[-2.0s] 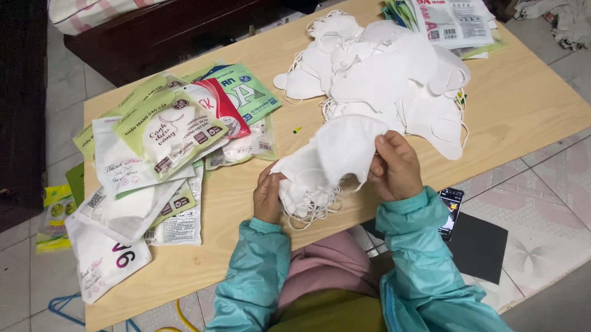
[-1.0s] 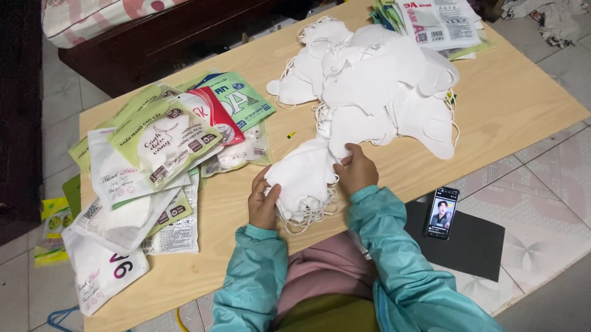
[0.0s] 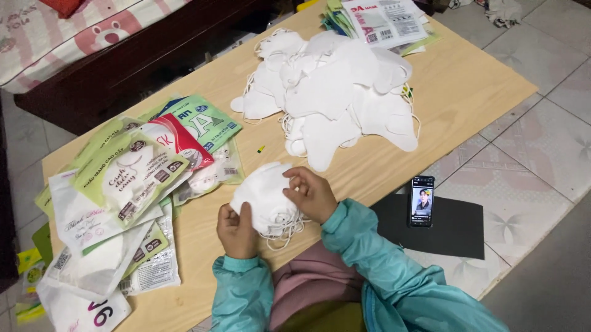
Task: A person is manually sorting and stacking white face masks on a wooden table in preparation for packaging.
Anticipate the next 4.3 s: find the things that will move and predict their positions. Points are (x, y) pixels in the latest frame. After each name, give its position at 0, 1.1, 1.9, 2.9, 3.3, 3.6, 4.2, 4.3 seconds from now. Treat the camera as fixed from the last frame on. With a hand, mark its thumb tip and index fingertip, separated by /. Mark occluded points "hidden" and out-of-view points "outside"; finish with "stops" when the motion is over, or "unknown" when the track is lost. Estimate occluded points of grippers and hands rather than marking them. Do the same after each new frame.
stack of white face masks: (266, 198) (257, 187) (263, 189) (265, 198) (268, 199) (267, 194) (274, 189) (272, 187)
stack of white face masks: hidden (321, 139) (323, 137) (291, 149) stops
white face mask: hidden hidden hidden (300, 155) (280, 177) (307, 156) (276, 178) (272, 176)
left hand: (247, 203)/(243, 206) (238, 194)/(219, 185) (251, 197)/(248, 185) (246, 195)/(251, 189) (245, 195)/(249, 194) (239, 195)/(244, 196) (247, 195)/(243, 191) (254, 195)/(235, 183)
right hand: (284, 192)/(285, 175) (286, 176)/(295, 141) (315, 147)/(334, 123) (325, 159)/(335, 154) (303, 183)/(306, 178) (326, 174)/(328, 171) (299, 186)/(301, 184) (293, 188)/(295, 186)

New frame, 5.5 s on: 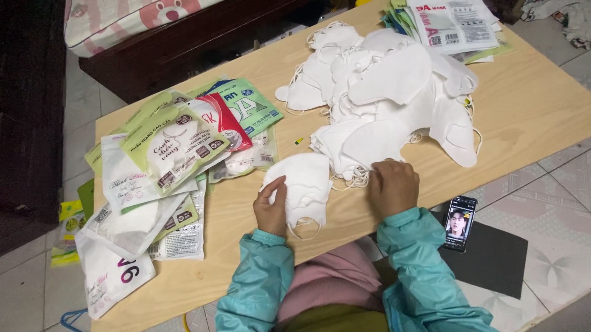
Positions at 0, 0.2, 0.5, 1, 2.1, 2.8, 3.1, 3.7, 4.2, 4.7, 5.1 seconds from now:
white face mask: (372, 143) (371, 142) (312, 174) (299, 179) hidden hidden hidden hidden hidden hidden hidden
white face mask: hidden hidden hidden (351, 142) (300, 178) hidden hidden hidden hidden hidden hidden
white face mask: hidden hidden hidden hidden hidden (352, 142) (305, 176) hidden hidden hidden hidden
white face mask: hidden hidden hidden hidden hidden hidden hidden (351, 144) (299, 178) hidden hidden
left hand: (284, 186)/(282, 176) (284, 185)/(282, 176) (275, 182)/(285, 177) (283, 184)/(262, 171) (277, 184)/(283, 183) (283, 188)/(283, 180) (276, 182)/(284, 179) (281, 187)/(265, 173) (282, 183)/(281, 181) stops
right hand: (373, 175)/(373, 168) (373, 170)/(373, 163) (321, 194)/(319, 191) (344, 178)/(348, 160) (300, 211)/(297, 205) (354, 162)/(353, 158) (311, 202)/(308, 195) (351, 173)/(350, 166) (301, 210)/(297, 204) (350, 175)/(349, 165) (350, 176)/(350, 168)

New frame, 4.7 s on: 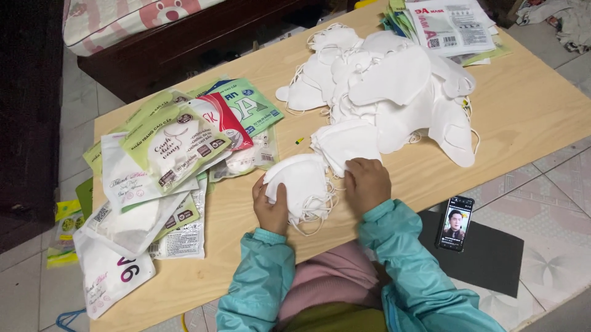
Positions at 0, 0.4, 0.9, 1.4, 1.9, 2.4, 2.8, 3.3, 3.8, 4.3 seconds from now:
white face mask: (348, 142) (348, 142) (298, 175) hidden hidden hidden hidden hidden hidden hidden
white face mask: hidden hidden hidden (346, 142) (330, 156) (299, 179) hidden hidden hidden hidden
white face mask: hidden hidden hidden hidden hidden hidden (345, 141) (299, 177) hidden hidden
white face mask: hidden hidden hidden hidden hidden hidden hidden hidden (343, 140) (301, 175)
left hand: (282, 185)/(279, 182) (282, 185)/(279, 182) (270, 183)/(278, 178) (279, 184)/(278, 182) (280, 183)/(284, 179) (280, 185)/(280, 184) (278, 185)/(269, 173) (280, 183)/(279, 181) (279, 183)/(279, 180) (273, 182)/(278, 178)
right hand: (347, 175)/(347, 165) (348, 175)/(348, 167) (303, 200)/(299, 192) (336, 179)/(340, 164) (329, 180)/(327, 173) (329, 182)/(333, 163) (347, 165)/(345, 161) (299, 215)/(294, 207) (345, 169)/(345, 161) (313, 191)/(312, 184)

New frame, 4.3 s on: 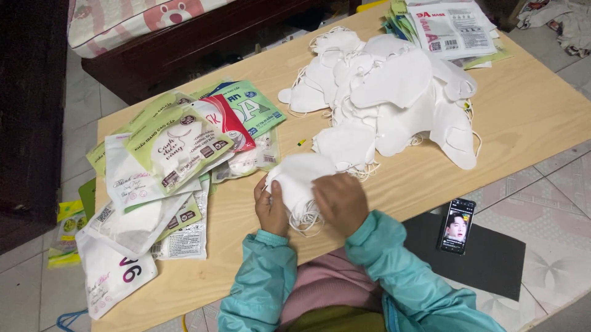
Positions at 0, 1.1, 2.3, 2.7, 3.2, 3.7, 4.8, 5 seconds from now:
white face mask: hidden hidden (314, 161) (298, 179) hidden hidden hidden hidden
white face mask: hidden hidden hidden hidden (343, 141) (296, 176) hidden hidden
right hand: (315, 191)/(313, 184) (331, 169)/(328, 165) (329, 177)/(325, 173) (323, 187)/(318, 180) (345, 163)/(345, 157) (301, 201)/(300, 195) (304, 190)/(302, 186) (295, 207)/(294, 202)

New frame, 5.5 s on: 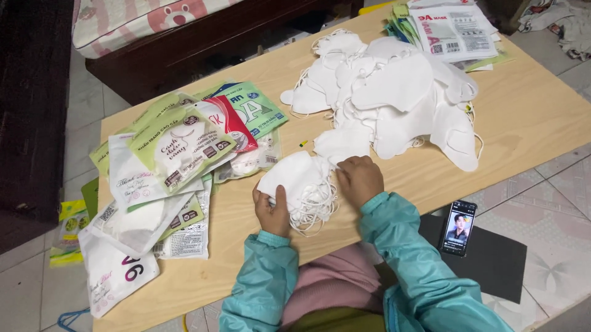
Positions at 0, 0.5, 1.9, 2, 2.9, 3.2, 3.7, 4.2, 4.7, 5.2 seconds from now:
white face mask: (342, 145) (301, 166) hidden hidden hidden hidden hidden hidden hidden hidden
white face mask: hidden hidden hidden hidden (338, 147) (329, 136) (300, 189) (302, 188) hidden hidden
white face mask: hidden hidden hidden hidden hidden hidden (341, 152) (336, 151) (312, 156) hidden
left hand: (282, 186)/(274, 178) (278, 186)/(283, 180) (278, 187)/(275, 181) (279, 188)/(276, 180) (281, 188)/(280, 179) (279, 188)/(281, 181) (281, 186)/(287, 181) (288, 187)/(280, 179) (291, 187)/(287, 188) (272, 186)/(255, 176)
right hand: (339, 172)/(339, 166) (311, 184)/(309, 179) (293, 206)/(289, 201) (313, 188)/(306, 179) (359, 143)/(359, 140) (361, 123)/(364, 121) (305, 188)/(307, 184) (346, 170)/(349, 158) (333, 171)/(330, 164) (323, 195)/(307, 181)

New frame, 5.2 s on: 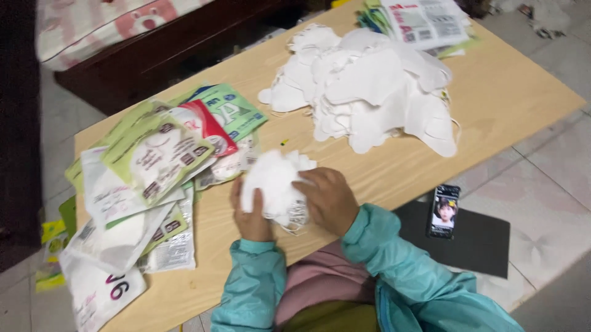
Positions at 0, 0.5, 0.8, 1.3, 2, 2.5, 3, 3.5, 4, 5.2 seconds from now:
stack of white face masks: (275, 184) (233, 186) (272, 195) (285, 197) (282, 200) (275, 200) (277, 201) (272, 202) (278, 203) (282, 201)
stack of white face masks: hidden (304, 151) (318, 137) (322, 144) (309, 154) stops
white face mask: hidden hidden hidden hidden (314, 130) (279, 190) hidden hidden hidden hidden
white face mask: hidden hidden hidden hidden hidden hidden (313, 132) (274, 198) hidden hidden
left hand: (258, 190)/(240, 181) (218, 198)/(209, 190) (257, 197)/(252, 193) (268, 202)/(270, 194) (263, 204)/(265, 195) (261, 203)/(254, 194) (260, 205)/(256, 191) (256, 202)/(251, 191) (259, 204)/(257, 192) (259, 202)/(257, 193)
right hand: (308, 196)/(292, 183) (304, 195)/(298, 187) (302, 179)/(305, 165) (323, 167)/(331, 152) (320, 141)/(317, 139) (295, 187)/(288, 179) (328, 144)/(327, 142) (283, 215)/(282, 208) (330, 163)/(329, 158) (316, 171)/(314, 163)

